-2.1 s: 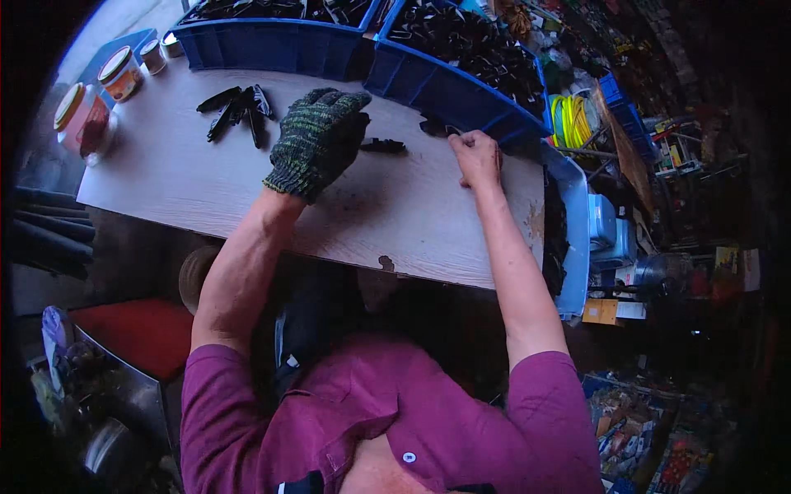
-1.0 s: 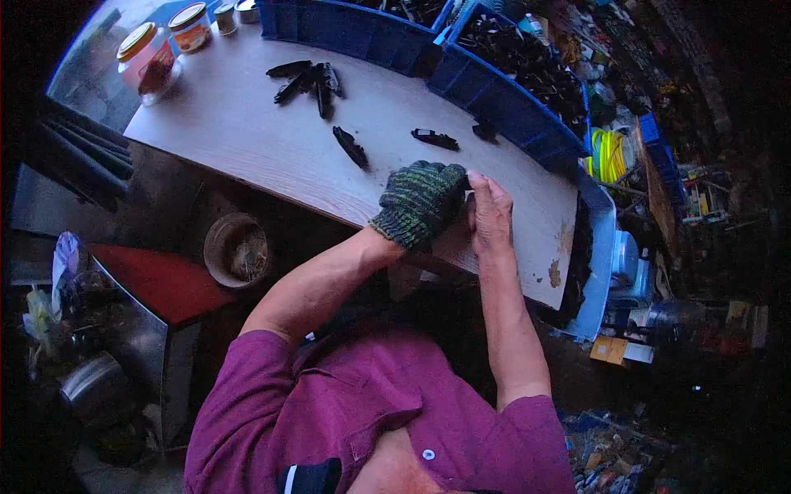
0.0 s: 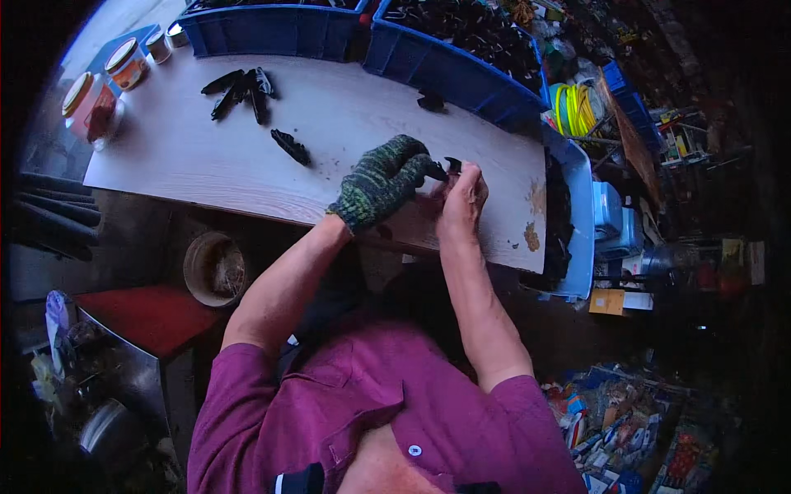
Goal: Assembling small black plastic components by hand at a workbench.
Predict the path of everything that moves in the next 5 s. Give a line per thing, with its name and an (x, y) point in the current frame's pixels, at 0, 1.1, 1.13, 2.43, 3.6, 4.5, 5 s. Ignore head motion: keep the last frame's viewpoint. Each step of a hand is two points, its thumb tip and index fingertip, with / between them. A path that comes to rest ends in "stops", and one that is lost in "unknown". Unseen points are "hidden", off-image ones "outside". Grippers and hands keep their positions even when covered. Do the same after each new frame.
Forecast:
long black plastic clip body: (433, 170) (473, 155) (486, 151) hidden hidden hidden hidden
small black plastic cap: (452, 164) (486, 160) (499, 158) hidden hidden hidden hidden
long black plastic clip body: (290, 147) hidden hidden (327, 126) (325, 127) (410, 156) (414, 162)
small black plastic cap: (431, 104) (431, 104) (431, 104) (433, 108) (391, 149) (417, 156) (423, 159)
left hand: (426, 163)/(425, 159) (304, 158)/(319, 133) (287, 156)/(303, 133) (316, 129)/(320, 112) (335, 130)/(325, 107) (403, 155)/(403, 142) (360, 146)/(366, 121)
right hand: (468, 160)/(453, 165) (497, 153)/(483, 167) (507, 151)/(493, 163) (447, 105)/(448, 110) (414, 138)/(412, 153) (438, 146)/(430, 162) (447, 148)/(441, 162)

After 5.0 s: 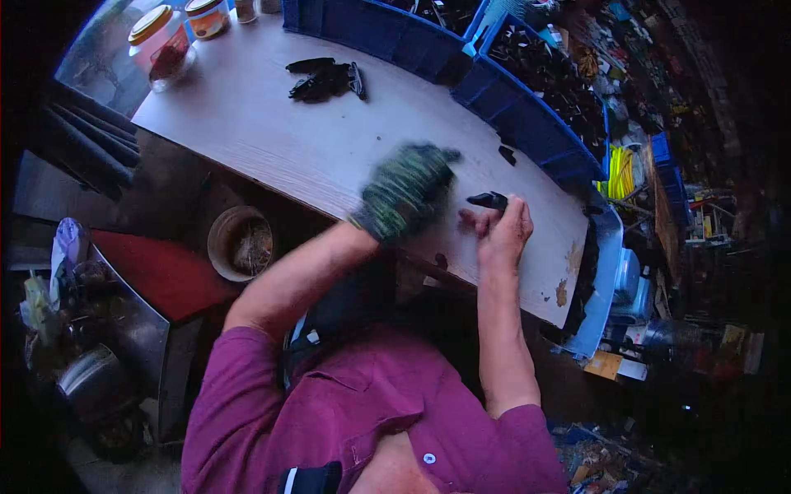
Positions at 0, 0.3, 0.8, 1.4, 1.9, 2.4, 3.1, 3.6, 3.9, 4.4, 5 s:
long black plastic clip body: (484, 200) (538, 200) hidden hidden hidden hidden hidden hidden hidden hidden hidden
small black plastic cap: (499, 203) (549, 208) hidden hidden hidden hidden hidden hidden hidden hidden hidden
long black plastic clip body: hidden hidden (333, 84) (397, 130) (450, 146) (450, 146) (483, 192) (483, 197) (528, 203) (576, 211) hidden
small black plastic cap: (507, 154) (507, 154) (507, 154) (510, 150) (497, 172) (503, 179) (512, 190) (497, 197) (538, 207) (585, 220) hidden
long black plastic clip body: (357, 82) (357, 82) (357, 82) (357, 82) (357, 82) (357, 82) (357, 82) (357, 82) (357, 82) (401, 101) (431, 134)
left hand: (444, 173)/(455, 149) (336, 81)/(338, 66) (338, 91)/(338, 70) (377, 134)/(373, 127) (457, 178)/(455, 148) (449, 196)/(447, 183) (461, 194)/(464, 182) (476, 197)/(483, 180) (490, 203)/(489, 183) (388, 108)/(395, 93) (425, 138)/(425, 122)
right hand: (517, 196)/(509, 208) (560, 203)/(545, 211) (574, 207)/(566, 214) (509, 157)/(518, 158) (499, 159)/(495, 166) (466, 174)/(462, 184) (522, 187)/(509, 201) (510, 197)/(496, 207) (513, 201)/(502, 210) (592, 209)/(581, 219) (508, 142)/(517, 143)

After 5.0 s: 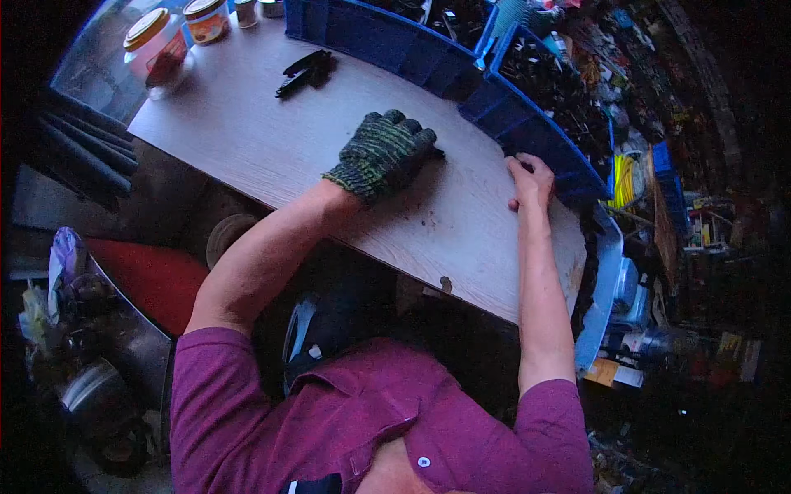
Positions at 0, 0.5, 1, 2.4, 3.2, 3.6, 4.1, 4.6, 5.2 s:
long black plastic clip body: (434, 153) (432, 153) (419, 148) (497, 220) hidden hidden hidden hidden hidden
small black plastic cap: (524, 164) (499, 164) (470, 194) hidden hidden hidden hidden hidden hidden
left hand: (427, 156)/(426, 139) (429, 148)/(432, 129) (457, 199)/(457, 191) (484, 216)/(487, 196) (494, 237)/(496, 215) (489, 233)/(492, 212) (486, 234)/(490, 214) (547, 148)/(558, 127) (557, 77)/(554, 65)
right hand: (509, 158)/(518, 158) (505, 173)/(507, 172) (477, 198)/(468, 196) (508, 214)/(497, 226) (619, 245)/(617, 254) (574, 207)/(589, 211) (595, 238)/(596, 253) (581, 238)/(583, 242) (575, 236)/(577, 241)

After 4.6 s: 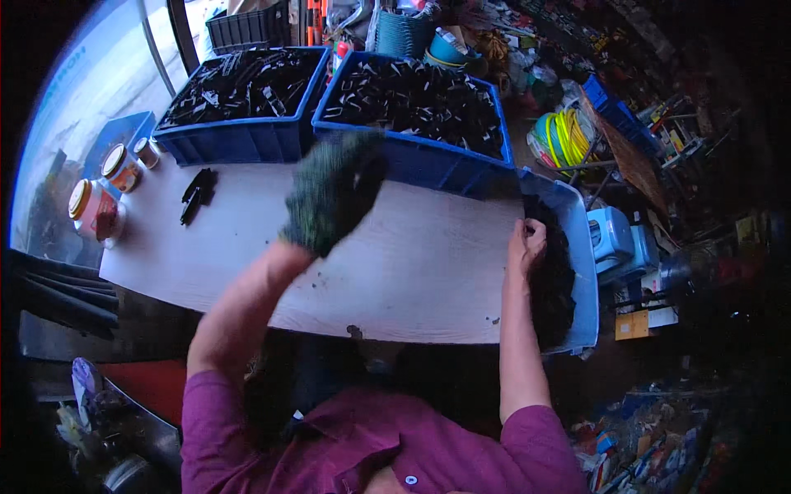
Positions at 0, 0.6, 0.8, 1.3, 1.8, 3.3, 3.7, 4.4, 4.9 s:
small black plastic cap: hidden hidden hidden hidden hidden hidden hidden (376, 227) (383, 257)
left hand: (383, 165)/(381, 140) (403, 79)/(398, 69) (414, 88)/(404, 77) (404, 89)/(396, 77) (405, 78)/(402, 60) (352, 179)/(354, 164) (343, 202)/(355, 196) (375, 234)/(379, 205) (374, 248)/(385, 232)
right hand: (519, 219)/(525, 221) (510, 220)/(518, 223) (511, 221)/(519, 224) (511, 219)/(516, 223) (510, 221)/(516, 224) (512, 217)/(518, 221) (513, 216)/(520, 218) (531, 210)/(535, 216) (413, 229)/(408, 229)

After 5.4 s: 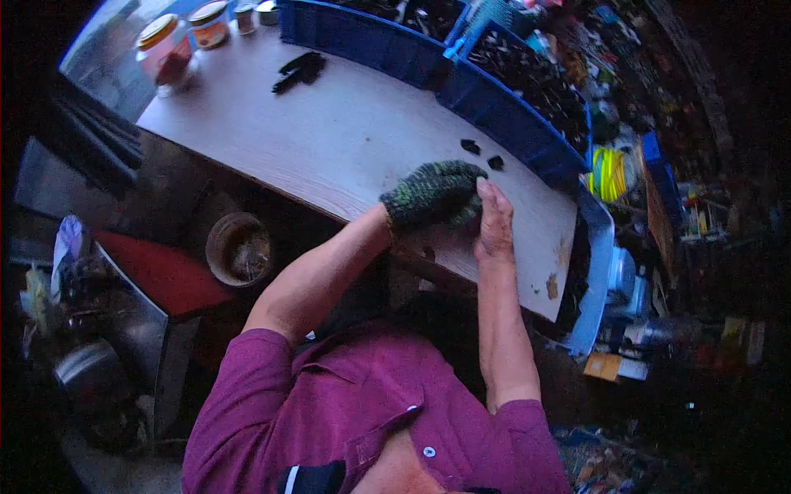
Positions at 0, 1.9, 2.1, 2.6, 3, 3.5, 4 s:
long black plastic clip body: (287, 83) (464, 196) (474, 205) (484, 204) (486, 205) (576, 229) hidden
small black plastic cap: hidden (478, 198) (485, 205) (529, 218) (556, 228) (584, 238) hidden
small black plastic cap: (470, 146) (470, 146) (470, 146) (470, 146) (470, 146) (482, 162) (493, 179)
left hand: (478, 209)/(490, 189) (453, 191)/(455, 185) (462, 187)/(461, 180) (470, 211)/(473, 187) (477, 216)/(480, 189) (482, 147)/(482, 140) (487, 164)/(487, 144)
right hand: (486, 183)/(477, 180) (493, 192)/(479, 203) (500, 199)/(486, 208) (498, 199)/(489, 215) (499, 202)/(491, 216) (597, 235)/(581, 240) (507, 177)/(498, 185)

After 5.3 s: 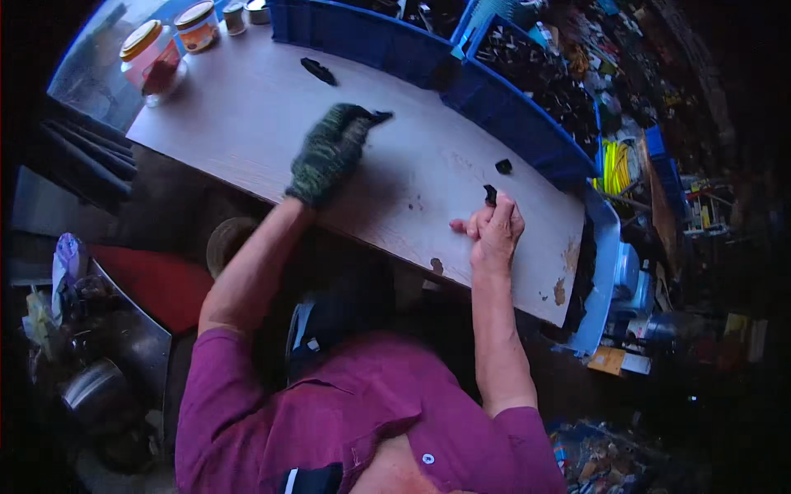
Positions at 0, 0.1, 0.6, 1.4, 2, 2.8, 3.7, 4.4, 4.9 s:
small black plastic cap: (503, 167) (503, 167) (503, 167) (503, 167) (503, 167) (512, 181) hidden (476, 193) (477, 201)
long black plastic clip body: (376, 117) (448, 179) (474, 203) hidden hidden hidden hidden hidden hidden
long black plastic clip body: (319, 72) (319, 72) (319, 72) (337, 84) (351, 94) (391, 130) (372, 133) (424, 164) (458, 202)
left hand: (357, 119)/(361, 108) (432, 174)/(435, 167) (462, 200)/(466, 185) (325, 78)/(328, 66) (351, 89)/(339, 79) (389, 132)/(384, 114) (444, 200)/(436, 192) (406, 172)/(404, 163) (446, 198)/(448, 190)
right hand: (502, 190)/(490, 207) (506, 193)/(493, 208) (501, 198)/(491, 214) (593, 223)/(579, 231) (510, 177)/(521, 164) (506, 168)/(508, 183) (459, 173)/(451, 186) (484, 184)/(470, 200) (490, 196)/(474, 204)

